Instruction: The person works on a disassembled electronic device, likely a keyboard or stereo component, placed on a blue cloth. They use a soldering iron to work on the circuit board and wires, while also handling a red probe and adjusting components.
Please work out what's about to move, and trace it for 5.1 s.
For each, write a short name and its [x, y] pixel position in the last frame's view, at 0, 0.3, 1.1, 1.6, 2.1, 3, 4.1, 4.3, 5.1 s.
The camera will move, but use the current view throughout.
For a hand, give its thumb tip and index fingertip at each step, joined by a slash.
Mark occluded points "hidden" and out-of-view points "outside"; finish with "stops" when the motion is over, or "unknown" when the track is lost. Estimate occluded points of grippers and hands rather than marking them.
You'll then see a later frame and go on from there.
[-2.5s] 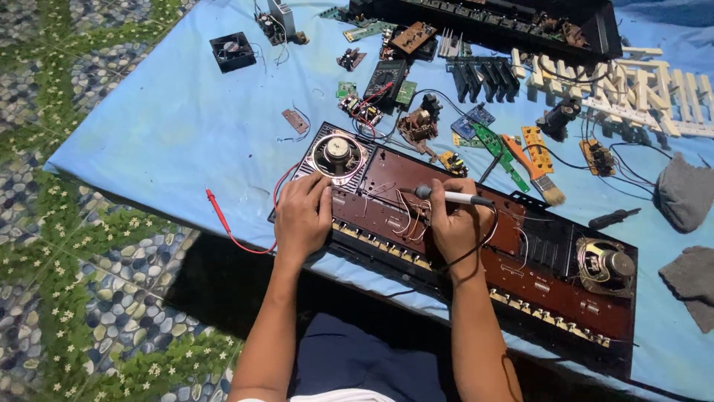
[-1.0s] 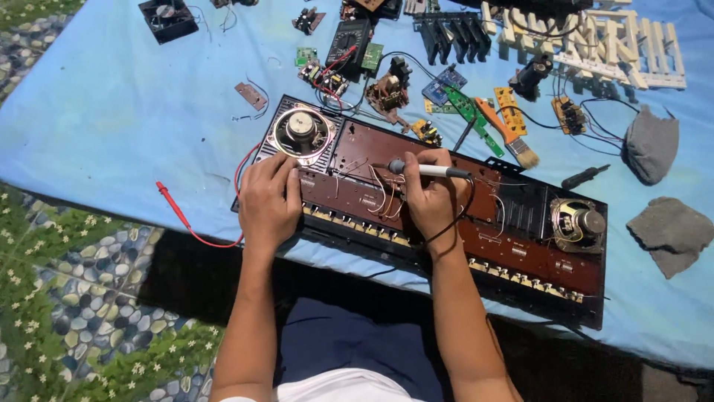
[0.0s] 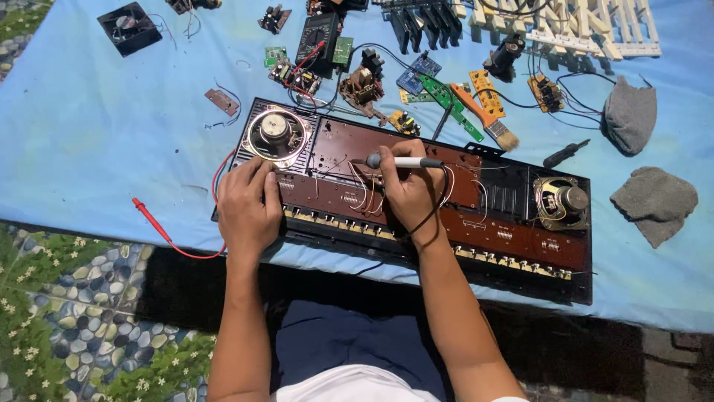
white and gray soldering iron: [404, 162] [404, 163] [406, 163] [406, 164] [406, 164] [405, 163] [431, 216] [436, 253] [408, 255]
right hand: [380, 147]/[387, 158] [381, 147]/[388, 159] [382, 149]/[390, 158] [381, 149]/[389, 158] [383, 148]/[389, 159] [383, 148]/[390, 159] [408, 199]/[413, 202] [415, 232]/[420, 234] [387, 238]/[395, 239]

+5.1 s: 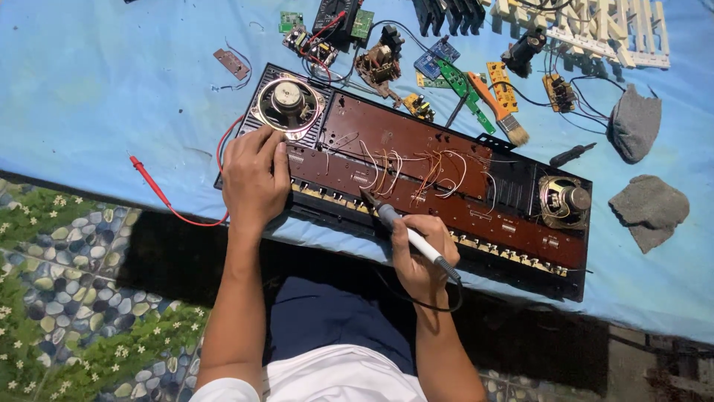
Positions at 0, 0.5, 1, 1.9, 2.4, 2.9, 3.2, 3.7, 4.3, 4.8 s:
right hand: [395, 220]/[403, 222] [385, 221]/[395, 211] [381, 223]/[384, 208] stops

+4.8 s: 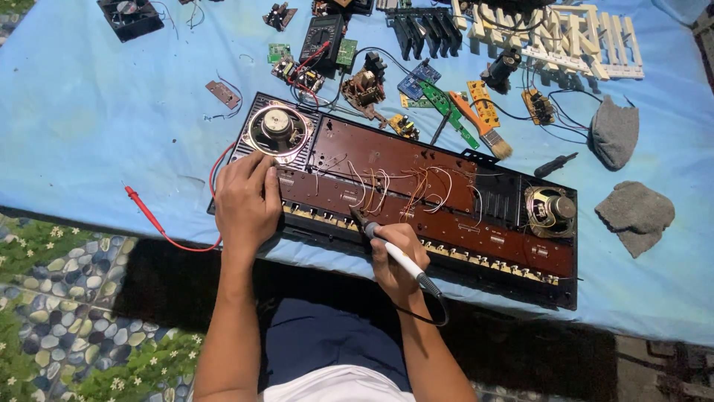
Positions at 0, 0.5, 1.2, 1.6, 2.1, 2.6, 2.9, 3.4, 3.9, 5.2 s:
white and gray soldering iron: [395, 251] [396, 252] [397, 252] [397, 251] [399, 258] [457, 222] [433, 189] [425, 179] [437, 179] [424, 184]
right hand: [373, 238]/[372, 224] [373, 239]/[373, 226] [374, 240]/[373, 226] [375, 238]/[375, 226] [379, 243]/[377, 229] [433, 203]/[435, 192] [410, 175]/[408, 171] [401, 169]/[397, 167] [414, 166]/[409, 164] [401, 173]/[397, 172]

